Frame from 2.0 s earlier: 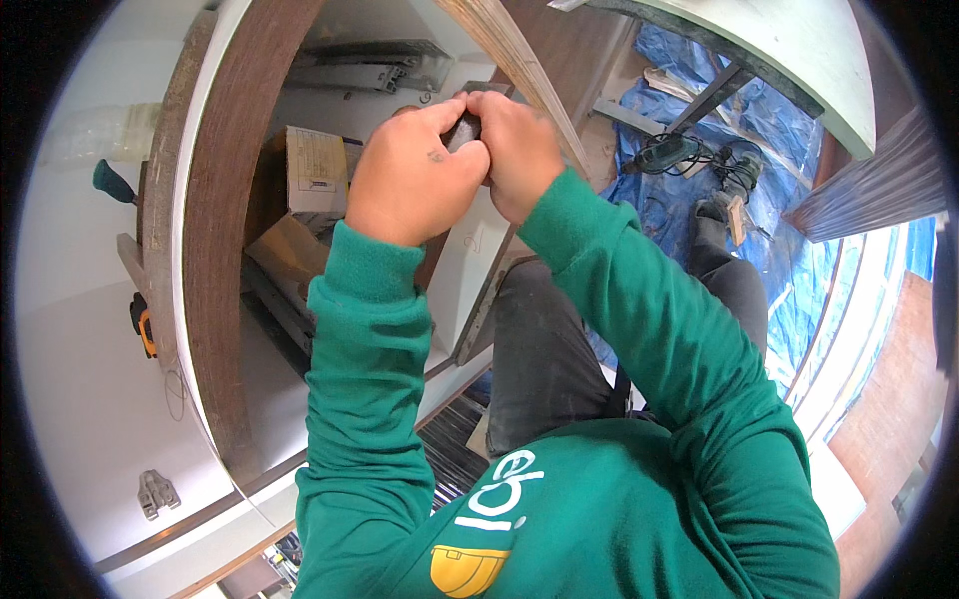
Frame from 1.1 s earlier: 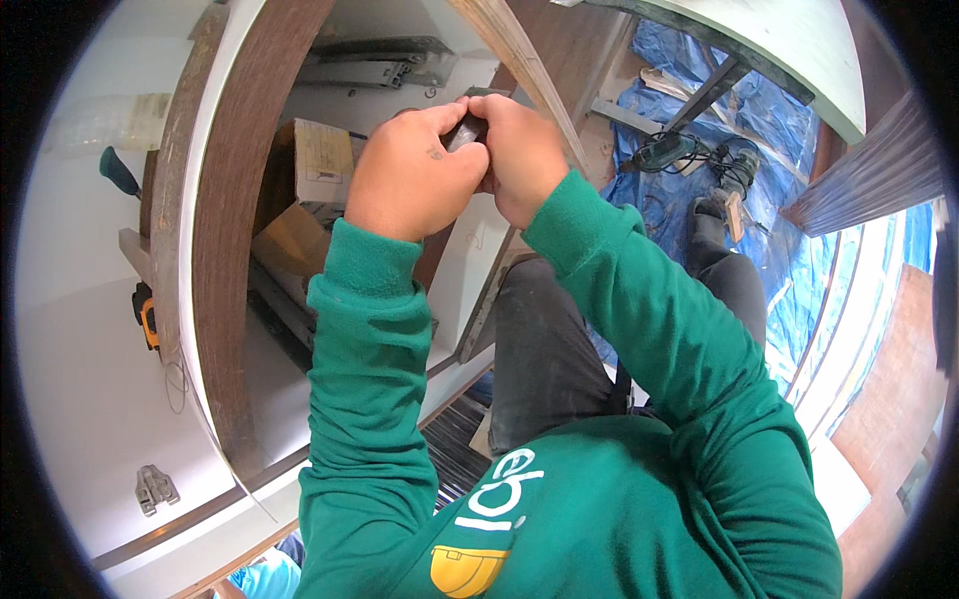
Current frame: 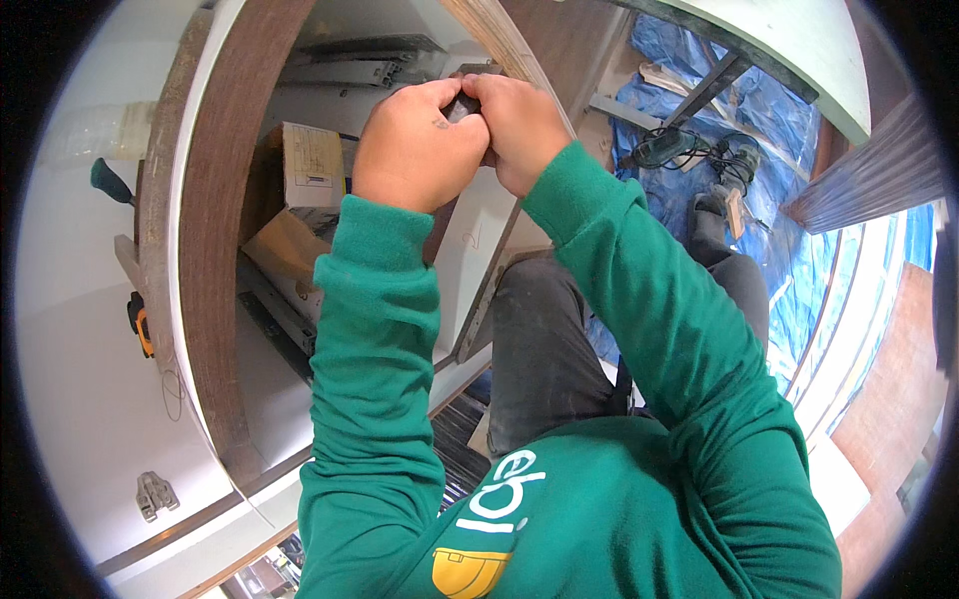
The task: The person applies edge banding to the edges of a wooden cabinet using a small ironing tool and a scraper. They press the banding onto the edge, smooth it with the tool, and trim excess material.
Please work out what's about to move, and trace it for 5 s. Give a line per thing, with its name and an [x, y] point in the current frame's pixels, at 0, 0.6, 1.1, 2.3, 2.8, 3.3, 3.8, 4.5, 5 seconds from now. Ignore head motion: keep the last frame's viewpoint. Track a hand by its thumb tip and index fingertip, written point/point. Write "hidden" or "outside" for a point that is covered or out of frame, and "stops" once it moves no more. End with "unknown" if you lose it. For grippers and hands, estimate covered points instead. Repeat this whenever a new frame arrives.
small dark sanding block: [465, 103] [464, 104] [465, 102] [748, 293] [743, 286] [743, 284] [745, 279] [754, 269] [764, 270]
left hand: [472, 116]/[471, 97] [471, 118]/[470, 99] [471, 119]/[474, 102] [506, 108]/[501, 70] [492, 112]/[487, 79] [494, 75]/[477, 60] [620, 179]/[604, 167] [539, 356]/[536, 338] [394, 376]/[425, 341]
right hand: [464, 112]/[452, 100] [454, 101]/[443, 91] [465, 83]/[444, 92] [767, 276]/[750, 270] [763, 267]/[746, 264] [761, 263]/[747, 264] [764, 260]/[749, 253] [769, 252]/[754, 248] [778, 255]/[765, 251]

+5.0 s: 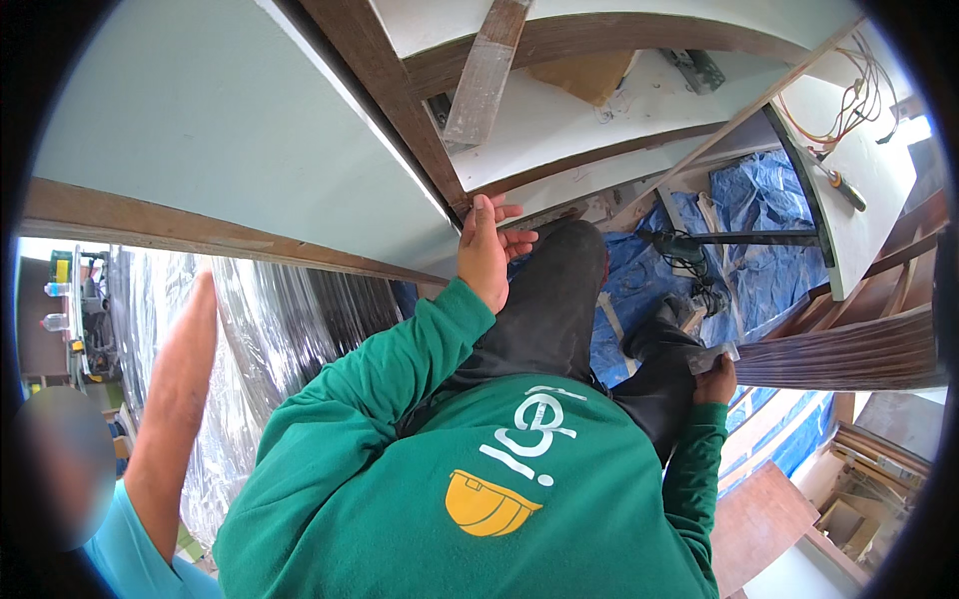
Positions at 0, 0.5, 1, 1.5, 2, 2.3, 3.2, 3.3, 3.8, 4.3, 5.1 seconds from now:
left hand: [478, 198]/[507, 200] [476, 193]/[510, 194] [507, 178]/[529, 181] [540, 231]/[537, 219] [538, 236]/[537, 226] [484, 189]/[513, 192] [606, 218]/[607, 165] [604, 221]/[605, 168] [564, 263]/[561, 227] [569, 286]/[573, 233] [554, 162]/[558, 154]
right hand: [727, 354]/[717, 347] [709, 359]/[716, 348] [721, 352]/[712, 347] [719, 354]/[715, 351] [715, 356]/[715, 356] [714, 355]/[714, 356] [713, 357]/[712, 354] [713, 357]/[712, 353] [711, 359]/[711, 354] [710, 362]/[713, 352] [699, 354]/[704, 343]

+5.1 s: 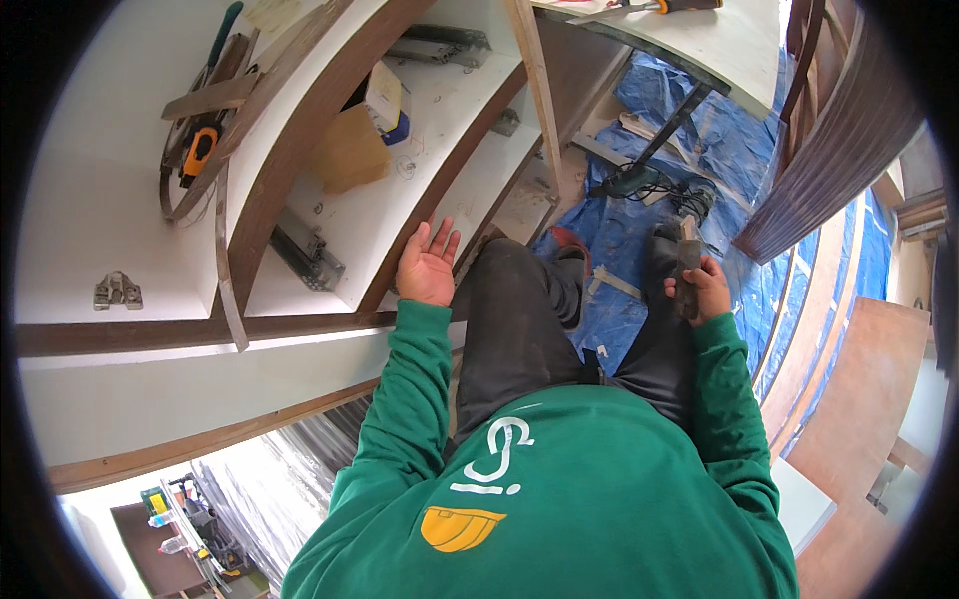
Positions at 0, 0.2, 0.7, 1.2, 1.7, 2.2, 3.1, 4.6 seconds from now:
small dark sanding block: [688, 277] [688, 278] [691, 275] [699, 271] [702, 273] [702, 273] [554, 289] [493, 271]
left hand: [420, 226]/[424, 214] [422, 225]/[425, 215] [425, 231]/[440, 229] [486, 302]/[468, 292] [409, 298]/[446, 308] [468, 291]/[480, 292] [569, 312]/[567, 319] [540, 274]/[549, 287]
right hand: [688, 273]/[688, 259] [688, 273]/[688, 260] [691, 269]/[690, 258] [700, 266]/[699, 260] [703, 266]/[703, 259] [701, 269]/[702, 260] [527, 287]/[514, 271] [204, 15]/[212, 4]

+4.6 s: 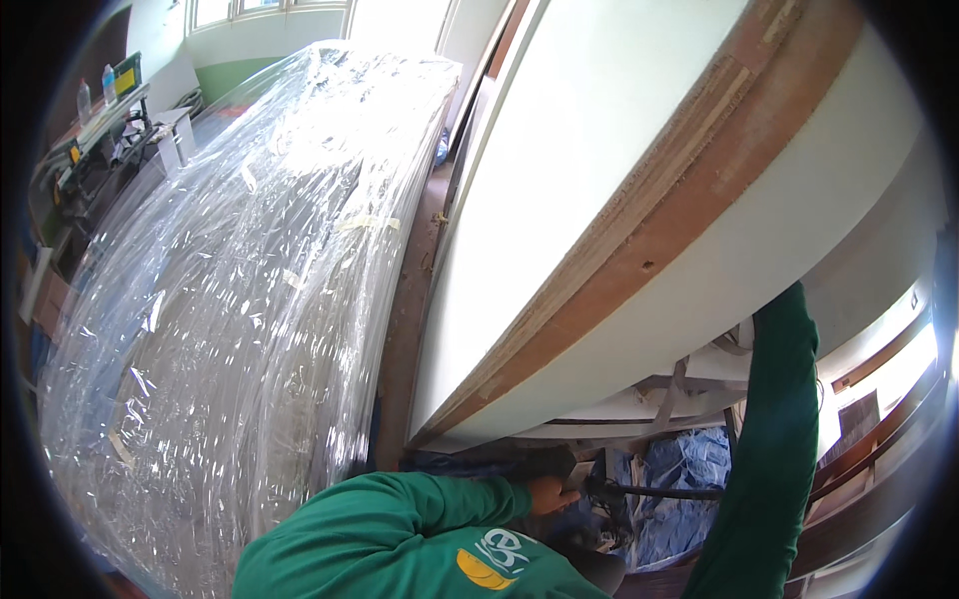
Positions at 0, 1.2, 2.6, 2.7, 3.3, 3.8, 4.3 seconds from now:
small dark sanding block: [551, 464] [576, 518] hidden hidden [573, 527] [576, 521] [574, 516]
claw hammer with teal handle: hidden [685, 550] [582, 456] [582, 459] [590, 463] [609, 458] [642, 530]
left hand: [579, 497]/[563, 504] [577, 534]/[569, 544] [578, 535]/[576, 543] [576, 537]/[573, 545] [579, 535]/[572, 543] stops
right hand: [743, 234]/[744, 228] [692, 540]/[677, 543] [556, 464]/[570, 462] [557, 465]/[571, 464] [571, 467]/[584, 462] [588, 466]/[602, 461] [632, 531]/[630, 532]

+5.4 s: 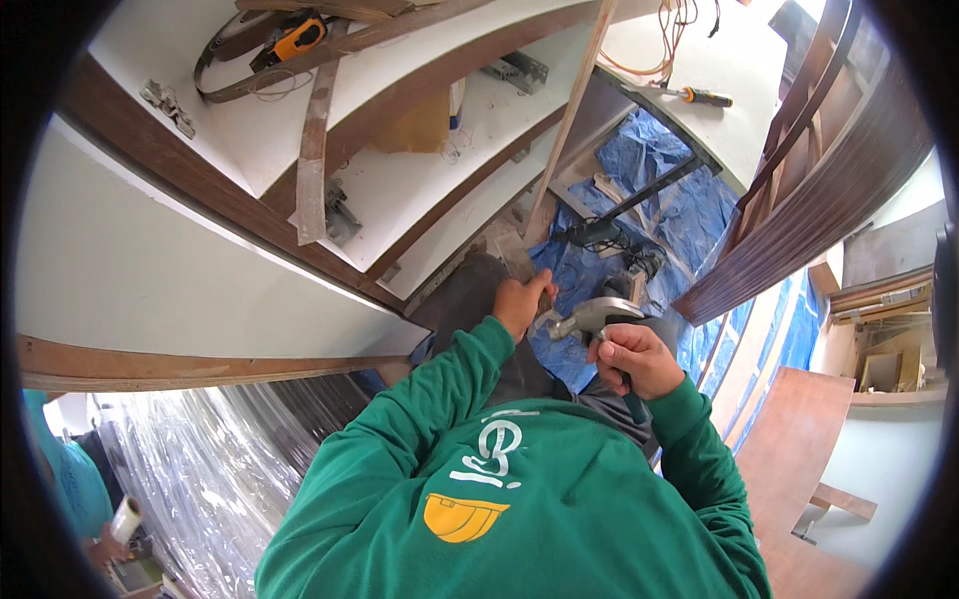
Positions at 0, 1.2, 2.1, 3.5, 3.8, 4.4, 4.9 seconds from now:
small dark sanding block: [533, 285] [538, 281] hidden [621, 316] [602, 314] stops
claw hammer with teal handle: [613, 347] outside [291, 17] outside stops
left hand: [548, 273]/[552, 295] [557, 291]/[551, 314] unknown
right hand: [602, 343]/[594, 357] outside [307, 3]/[289, 3] [613, 302]/[603, 321] [588, 313]/[589, 330] stops

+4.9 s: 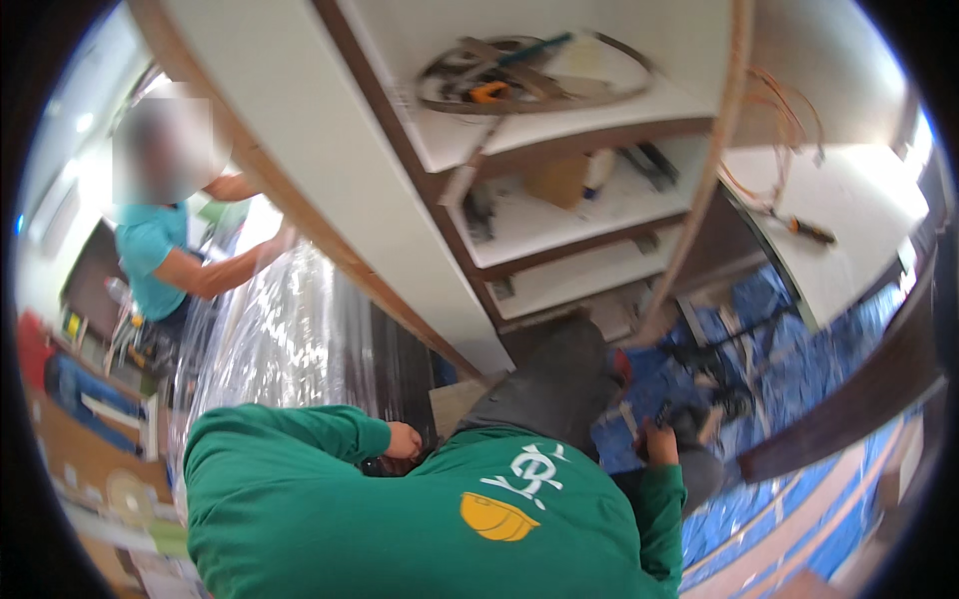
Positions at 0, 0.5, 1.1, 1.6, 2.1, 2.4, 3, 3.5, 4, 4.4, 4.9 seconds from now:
small dark sanding block: [658, 424] [657, 423] [653, 424] [648, 419] [652, 418] [668, 435] [687, 492] [689, 483] [690, 479] stops
left hand: [415, 459]/[417, 461] [424, 434]/[428, 433] [438, 440]/[433, 450] [453, 406]/[444, 424] [560, 356]/[544, 334] [602, 266]/[602, 282] [641, 223]/[640, 250] [681, 221]/[665, 238] [673, 222]/[661, 247] [595, 237]/[602, 254] [570, 345]/[577, 316]
right hand: [647, 417]/[643, 429] [645, 418]/[639, 431] [640, 419]/[635, 433] [636, 418]/[630, 433] [640, 420]/[639, 422] [654, 430]/[658, 425] [686, 481]/[686, 475] [689, 473]/[686, 466] [691, 468]/[687, 461] stops

